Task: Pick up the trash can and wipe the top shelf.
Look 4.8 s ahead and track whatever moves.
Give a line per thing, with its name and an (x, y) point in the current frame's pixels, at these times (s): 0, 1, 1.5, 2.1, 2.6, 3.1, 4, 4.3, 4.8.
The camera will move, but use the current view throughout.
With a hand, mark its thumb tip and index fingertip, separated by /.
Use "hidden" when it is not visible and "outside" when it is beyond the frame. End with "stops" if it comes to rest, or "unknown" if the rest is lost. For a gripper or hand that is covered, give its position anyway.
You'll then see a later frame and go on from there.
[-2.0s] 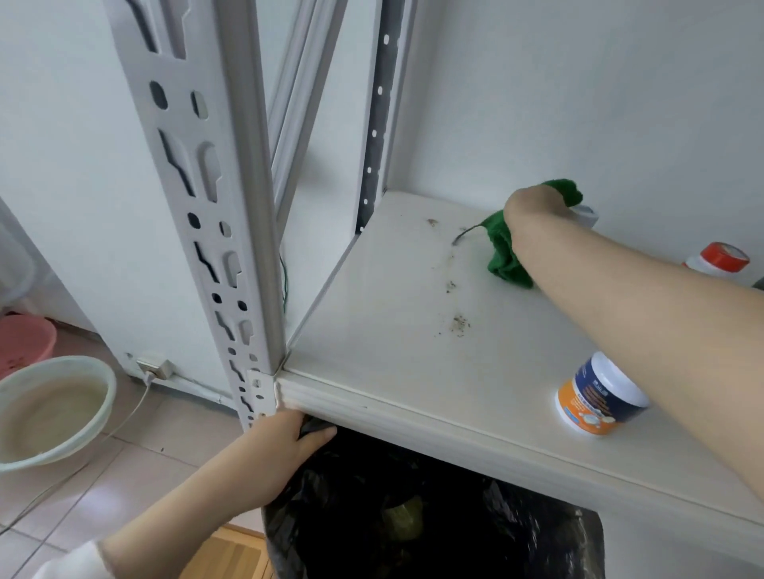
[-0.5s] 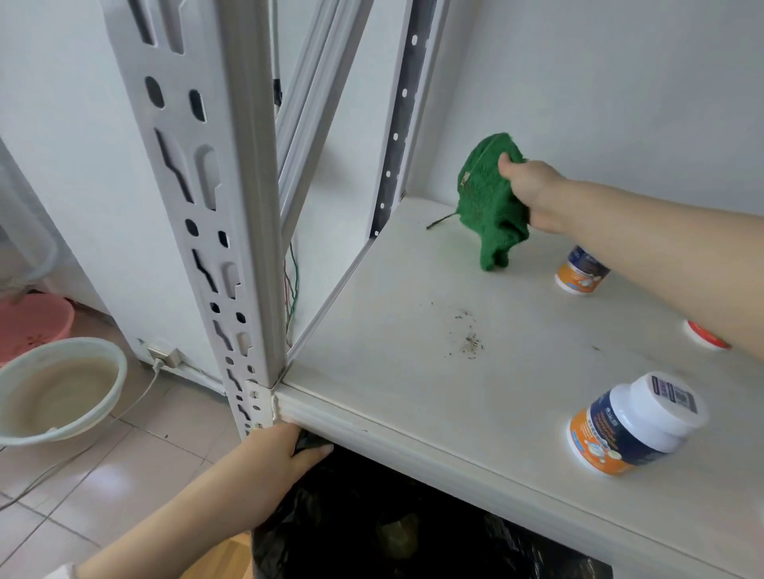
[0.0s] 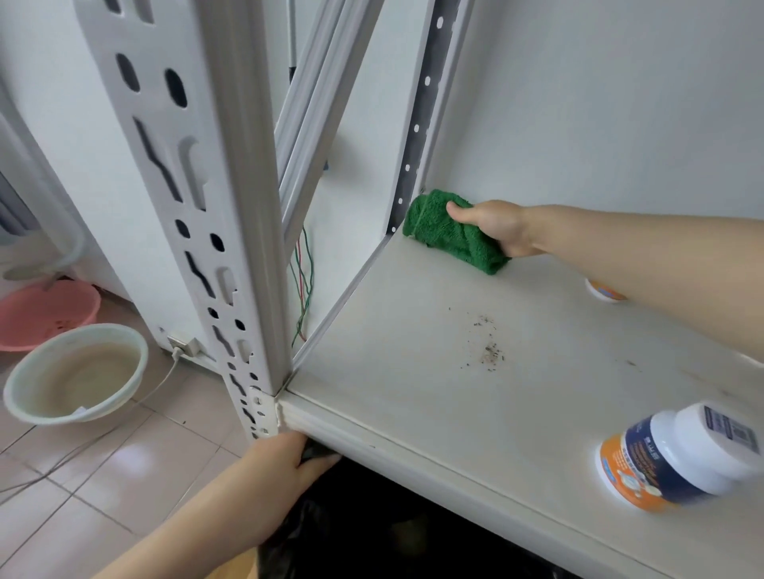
green cleaning cloth: (451, 232) (525, 242) (491, 330) (499, 435) (549, 457) (413, 447) (407, 447) (462, 321) (447, 453)
trash can with black liner: (412, 535) outside outside outside outside outside outside outside outside
left hand: (337, 431)/(336, 412) (340, 446)/(327, 447) (341, 446)/(325, 442) (340, 462)/(327, 463) (338, 464)/(320, 466) (336, 463)/(305, 471) (331, 458)/(311, 453) (329, 457)/(316, 440) (342, 464)/(327, 459)
right hand: (439, 209)/(440, 228) (537, 194)/(510, 214) (445, 303)/(470, 282) (427, 418)/(431, 365) (585, 380)/(555, 384) (395, 426)/(392, 358) (383, 460)/(375, 386) (440, 310)/(449, 279) (419, 461)/(418, 411)

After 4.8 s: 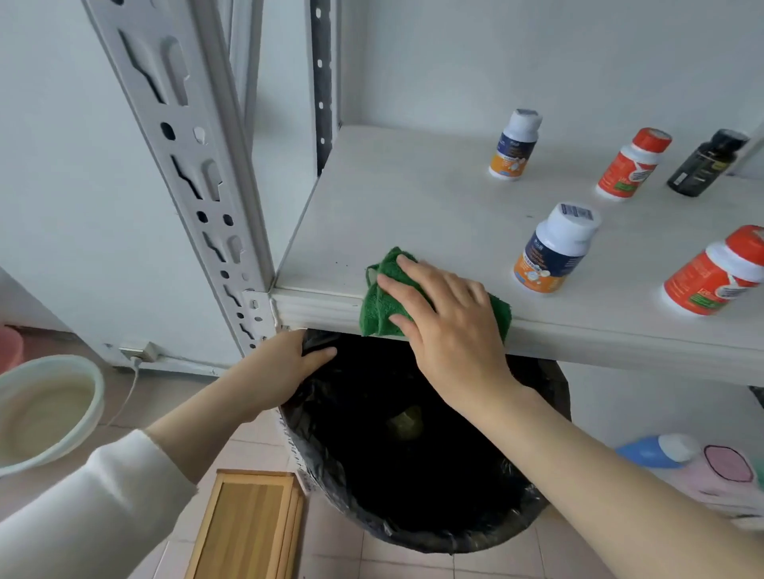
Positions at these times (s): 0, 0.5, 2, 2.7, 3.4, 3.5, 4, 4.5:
green cleaning cloth: (412, 298) (507, 330) (408, 352) outside (587, 213) (571, 210) (570, 222) (598, 259)
trash can with black liner: (423, 432) (477, 475) (446, 457) (615, 462) (603, 425) (600, 421) (603, 422) (602, 440)
left hand: (336, 344)/(323, 351) (389, 374)/(374, 383) (356, 368)/(339, 377) (518, 386)/(494, 391) (502, 359)/(476, 343) (500, 358)/(471, 348) (501, 357)/(474, 346) (505, 359)/(477, 346)
right hand: (393, 309)/(384, 279) (501, 328)/(487, 300) (396, 325)/(374, 315) outside (573, 203)/(556, 178) (559, 208)/(535, 183) (558, 234)/(514, 209) (575, 257)/(538, 226)

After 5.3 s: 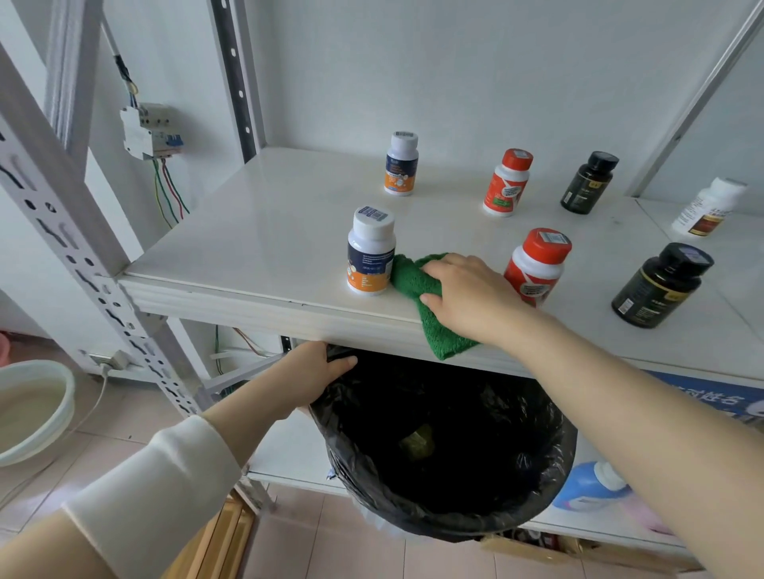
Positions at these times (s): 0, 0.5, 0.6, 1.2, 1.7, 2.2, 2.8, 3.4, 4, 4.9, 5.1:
green cleaning cloth: (434, 304) (483, 379) (502, 322) (451, 408) (683, 476) outside outside outside outside outside outside
trash can with black liner: (442, 436) (443, 441) (446, 445) (452, 459) (614, 527) outside outside outside outside outside outside
left hand: (356, 352)/(351, 339) (359, 360)/(353, 358) (360, 363)/(353, 370) (368, 380)/(355, 394) (523, 449)/(520, 456) (680, 469)/(655, 471) (748, 465)/(716, 467) outside outside outside outside
right hand: (419, 287)/(418, 261) (476, 356)/(465, 334) (498, 307)/(494, 277) (450, 397)/(425, 370) (688, 446)/(670, 430) outside outside outside outside outside outside

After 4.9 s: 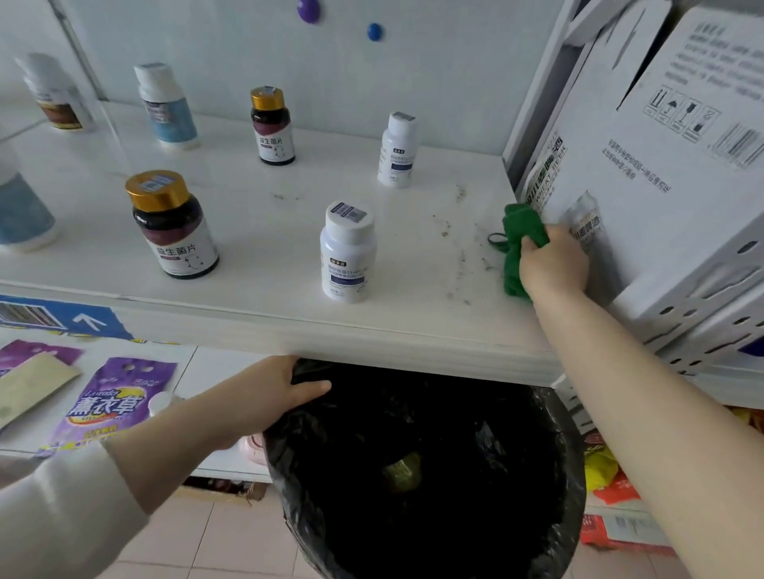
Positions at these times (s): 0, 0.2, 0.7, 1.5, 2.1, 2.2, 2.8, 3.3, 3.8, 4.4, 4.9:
green cleaning cloth: (522, 248) (494, 245) (493, 226) (443, 221) (478, 236) (460, 248) (492, 387) (439, 322) (429, 224) (383, 225) (464, 369)
trash can with black liner: (425, 475) (423, 472) (423, 477) (423, 461) (421, 479) (421, 479) (416, 477) (416, 482) (418, 463) (412, 444) (410, 458)
left hand: (333, 378)/(337, 355) (334, 379)/(334, 357) (333, 377)/(333, 354) (332, 372)/(331, 350) (336, 375)/(339, 353) (336, 375)/(338, 352) (334, 376)/(339, 362) (333, 378)/(339, 365) (321, 382)/(325, 367) (309, 372)/(309, 352) (313, 374)/(316, 361)
right hand: (532, 234)/(538, 233) (490, 231)/(494, 220) (495, 198)/(493, 187) (437, 213)/(429, 201) (464, 222)/(461, 198) (450, 238)/(439, 215) (479, 356)/(460, 339) (433, 299)/(423, 274) (427, 209)/(426, 188) (367, 208)/(356, 207) (439, 342)/(419, 337)

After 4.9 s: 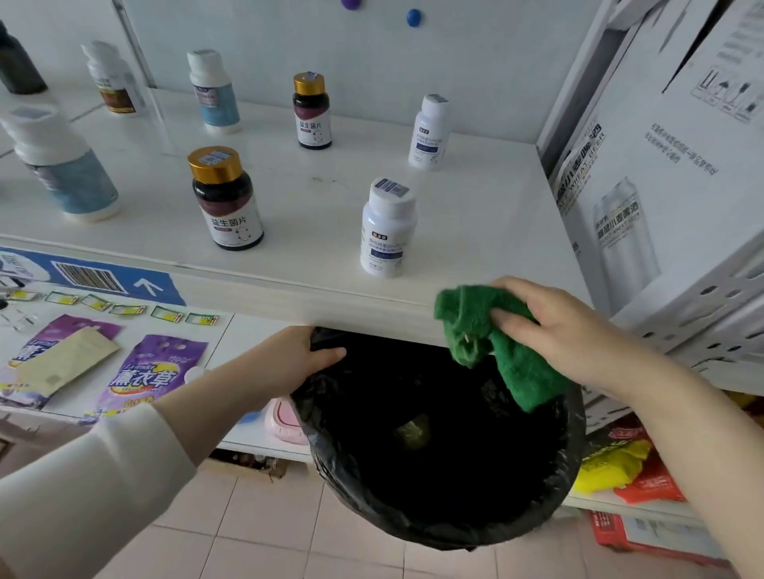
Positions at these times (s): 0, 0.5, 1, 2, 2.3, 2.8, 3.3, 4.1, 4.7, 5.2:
green cleaning cloth: (499, 340) (479, 320) (386, 84) (294, 168) (242, 161) (201, 152) (205, 161) (198, 190) (190, 213) (151, 259)
trash can with black liner: (438, 430) (416, 435) (344, 423) (287, 381) (245, 373) (183, 361) (193, 366) (181, 398) stops
left hand: (348, 346)/(349, 335) (325, 356)/(329, 361) (252, 341)/(255, 346) (193, 322)/(200, 317) (151, 320)/(161, 315) (96, 309)/(113, 301) (100, 306)/(117, 300) (104, 314)/(121, 315) (101, 317)/(116, 321) (100, 318)/(111, 326)
right hand: (475, 314)/(455, 308) (470, 299)/(453, 275) (366, 35)/(358, 17) (267, 175)/(271, 143) (221, 161)/(227, 128) (174, 155)/(181, 128) (186, 165)/(172, 148) (178, 192)/(171, 172) (183, 207)/(169, 187) (161, 238)/(126, 236)

